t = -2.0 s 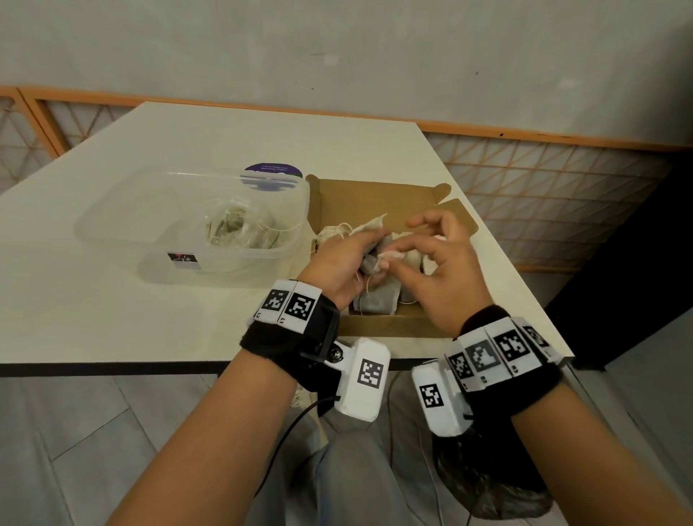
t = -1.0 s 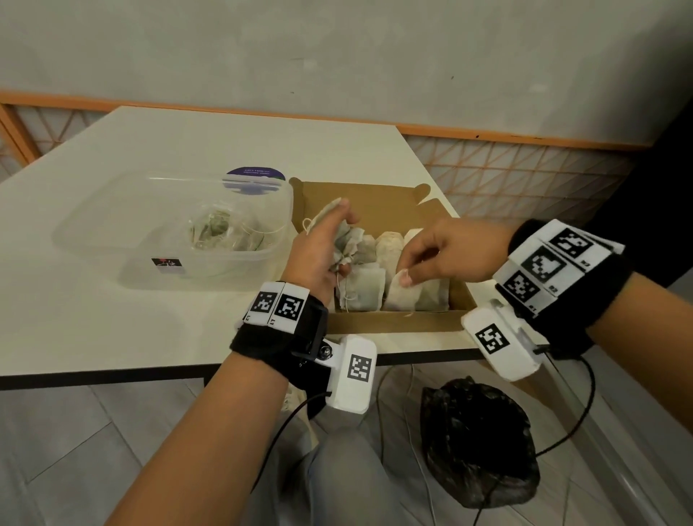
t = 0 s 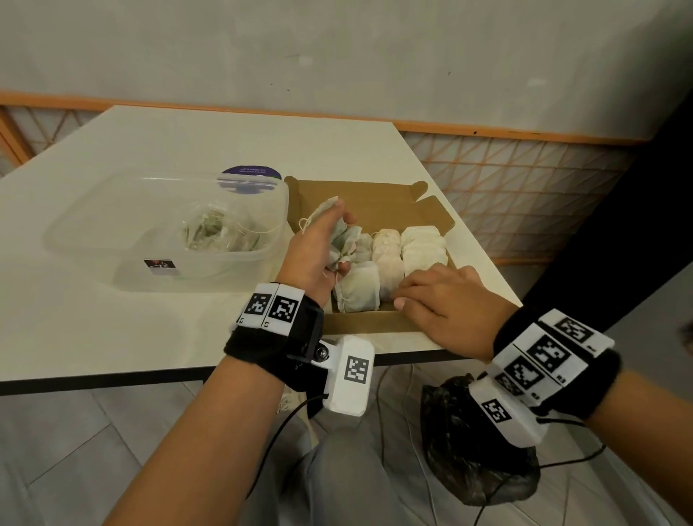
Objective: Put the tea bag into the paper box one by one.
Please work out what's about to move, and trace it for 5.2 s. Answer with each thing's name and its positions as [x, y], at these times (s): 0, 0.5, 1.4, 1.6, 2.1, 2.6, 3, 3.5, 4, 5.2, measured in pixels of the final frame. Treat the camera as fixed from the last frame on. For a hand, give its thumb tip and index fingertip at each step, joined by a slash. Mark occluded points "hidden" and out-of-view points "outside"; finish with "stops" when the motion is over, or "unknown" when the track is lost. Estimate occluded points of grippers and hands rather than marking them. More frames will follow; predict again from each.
bunch of tea bags: [339, 235] [349, 241] [316, 230] [318, 231] [334, 239] [331, 227] [336, 242] [342, 252] [338, 258] [307, 216]
white tea bag: hidden hidden [361, 276] [348, 292] [357, 290] [357, 290] [357, 290] [357, 290] [357, 290] hidden
white tea bag: hidden hidden hidden hidden hidden hidden [352, 220] [367, 217] [380, 196] [345, 293]
left hand: [344, 200]/[351, 218] [340, 219]/[372, 232] [308, 211]/[326, 198] [309, 216]/[325, 199] [329, 219]/[344, 205] [334, 216]/[329, 190] [336, 214]/[348, 212] [367, 217]/[365, 220] [344, 238]/[353, 220] [318, 228]/[327, 203]
right hand: [395, 297]/[385, 302] [368, 243]/[378, 223] [368, 258]/[374, 258] [352, 286]/[357, 276] [347, 252]/[351, 227] [383, 250]/[377, 235] [367, 210]/[366, 213] [376, 213]/[377, 196] [386, 171]/[385, 174] [354, 291]/[346, 296]

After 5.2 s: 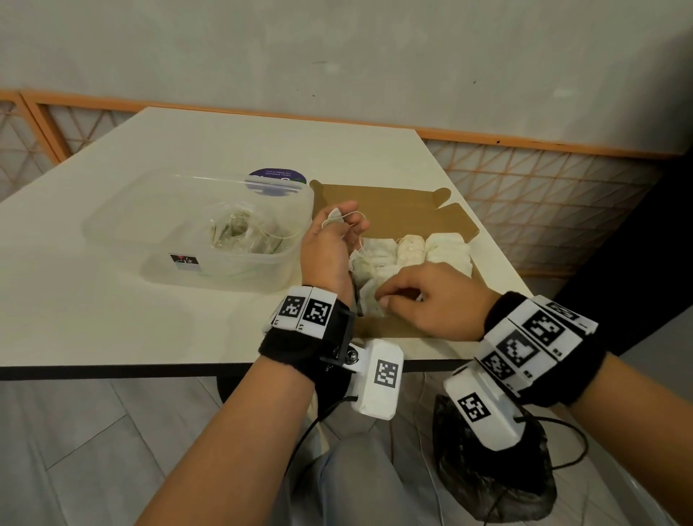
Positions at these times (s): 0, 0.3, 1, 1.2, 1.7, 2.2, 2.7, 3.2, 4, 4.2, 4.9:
bunch of tea bags: [337, 220] [334, 217] [346, 222] [349, 223] [357, 227] hidden hidden hidden hidden hidden hidden
white tea bag: hidden hidden [397, 216] [394, 231] [389, 223] [402, 265] [379, 292] [384, 297] [384, 297] [384, 297] hidden
white tea bag: hidden hidden hidden hidden hidden hidden hidden [368, 223] [408, 232] [453, 246] [405, 282]
left hand: [346, 232]/[357, 208] [347, 232]/[357, 206] [382, 214]/[385, 220] [384, 221]/[380, 228] [391, 227]/[384, 218] [349, 225]/[356, 207] [345, 222]/[356, 207] [342, 209]/[379, 196] [397, 225]/[393, 226] [386, 223]/[387, 220] [326, 271]/[339, 234]
right hand: [381, 296]/[372, 301] [355, 272]/[354, 266] [396, 233]/[390, 216] [388, 235]/[387, 213] [441, 217]/[429, 196] [395, 262]/[395, 248] [380, 283]/[387, 271] [380, 252]/[390, 245] [407, 217]/[406, 217] [443, 239]/[444, 237] [401, 269]/[394, 269]

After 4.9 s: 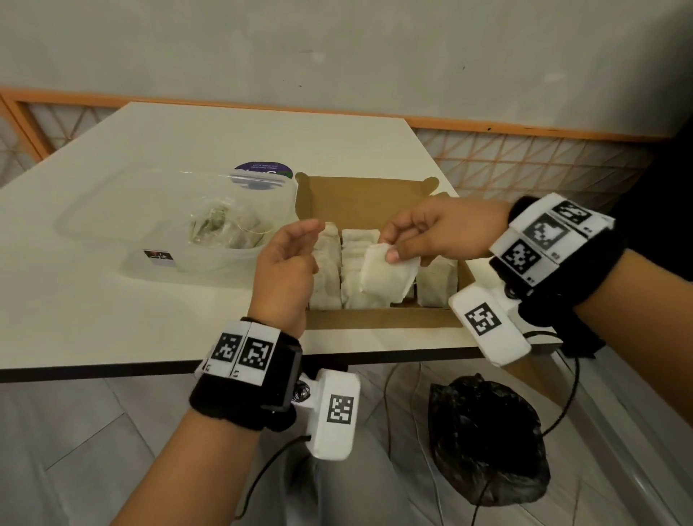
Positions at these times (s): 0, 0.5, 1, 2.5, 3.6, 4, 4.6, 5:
white tea bag: [388, 273] [370, 288] [353, 291] hidden hidden hidden hidden hidden
clear plastic bag: [225, 224] [225, 224] [225, 224] [212, 202] [208, 196] [224, 202] [230, 214] [224, 210]
bunch of tea bags: hidden hidden hidden [243, 186] [246, 183] [248, 178] [300, 179] [349, 148]
left hand: [310, 264]/[321, 226] [303, 281]/[319, 234] [309, 268]/[324, 235] [215, 177]/[231, 198] [199, 147]/[238, 188] [222, 153]/[248, 180] [221, 184]/[180, 189] [248, 89]/[255, 105]
right hand: [384, 260]/[377, 260] [369, 279]/[365, 268] [345, 299]/[343, 295] [233, 223]/[234, 169] [237, 184]/[226, 160] [244, 185]/[238, 160] [280, 166]/[276, 178] [329, 132]/[323, 135]

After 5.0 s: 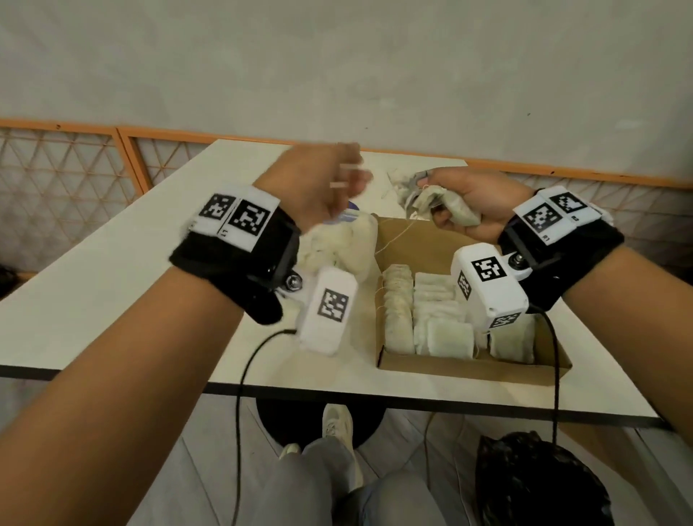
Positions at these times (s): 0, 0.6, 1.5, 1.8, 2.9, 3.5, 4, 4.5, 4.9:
bunch of tea bags: [435, 200] [523, 183] [468, 248] [439, 269] [421, 278] [421, 280] [413, 286] stops
white tea bag: hidden hidden hidden [506, 276] [530, 272] [518, 337] [499, 334] [538, 311] [534, 345]
left hand: [355, 149]/[359, 163] [435, 233]/[445, 253] [464, 191]/[513, 203] [449, 232]/[467, 246] [441, 263]/[463, 263] [460, 267]/[447, 279] [446, 262]/[446, 272] [436, 257]/[438, 266] [435, 257]/[437, 266]
right hand: [417, 185]/[412, 188] [504, 173]/[489, 181] [457, 225]/[444, 226] [483, 241]/[480, 225] [519, 266]/[521, 269] [462, 268]/[458, 261] [492, 327]/[525, 341] [525, 304]/[531, 298] [522, 328]/[510, 318]

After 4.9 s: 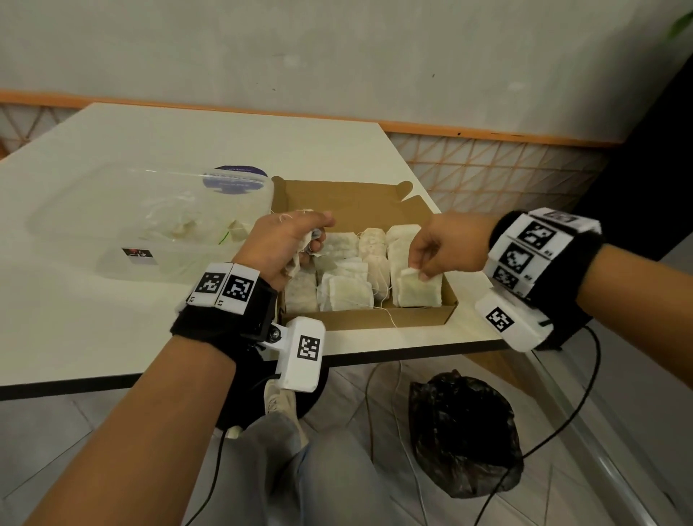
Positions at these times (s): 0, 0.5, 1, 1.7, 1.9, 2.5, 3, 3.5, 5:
bunch of tea bags: [306, 245] [336, 247] [327, 246] [336, 256] [338, 262] [327, 249] [332, 263] [300, 234] [300, 235]
white tea bag: hidden [364, 266] [393, 236] [392, 229] [375, 228] [363, 216] [374, 239] [393, 286] hidden
left hand: [330, 214]/[333, 224] [377, 212]/[382, 227] [351, 205]/[355, 213] [359, 228]/[358, 229] [369, 235]/[373, 236] [339, 202]/[352, 222] [365, 231]/[368, 227] [305, 196]/[304, 197] [306, 200]/[302, 200]
right hand: [417, 276]/[409, 268] [375, 266]/[373, 200] [394, 236]/[388, 231] [396, 233]/[393, 225] [372, 227]/[373, 222] [373, 211]/[374, 179] [368, 224]/[361, 207] [382, 272]/[382, 270] [354, 273]/[352, 298]

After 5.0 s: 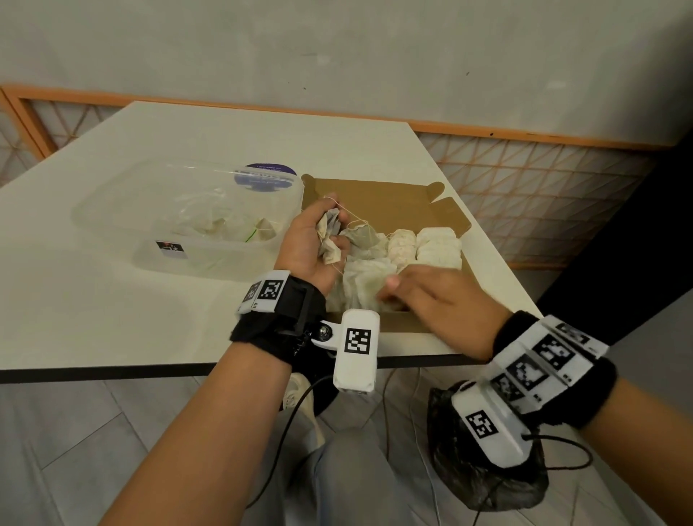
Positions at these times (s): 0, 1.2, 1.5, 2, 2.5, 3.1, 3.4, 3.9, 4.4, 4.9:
bunch of tea bags: [330, 234] [352, 249] [360, 268] [360, 262] [359, 259] [354, 255] [357, 243] [351, 223] [356, 229] [352, 245]
white tea bag: [362, 235] [427, 216] [414, 229] [472, 300] [461, 294] [452, 295] stops
white tea bag: hidden hidden hidden hidden hidden hidden hidden [393, 228] [367, 216] [385, 217]
left hand: [337, 200]/[334, 200] [374, 204]/[370, 210] [398, 231]/[397, 233] [385, 223]/[385, 233] [382, 225]/[380, 227] [372, 216]/[375, 225] [354, 212]/[367, 216] [361, 215]/[364, 212] [357, 209]/[366, 205] [377, 218]/[370, 210]
right hand: [385, 276]/[380, 300] [422, 226]/[430, 226] [409, 222]/[423, 191] [457, 282]/[453, 273] [443, 287]/[443, 284] [428, 290]/[422, 294] [385, 243]/[394, 246] [402, 234]/[405, 227] [406, 201]/[396, 205] [391, 210]/[399, 209]

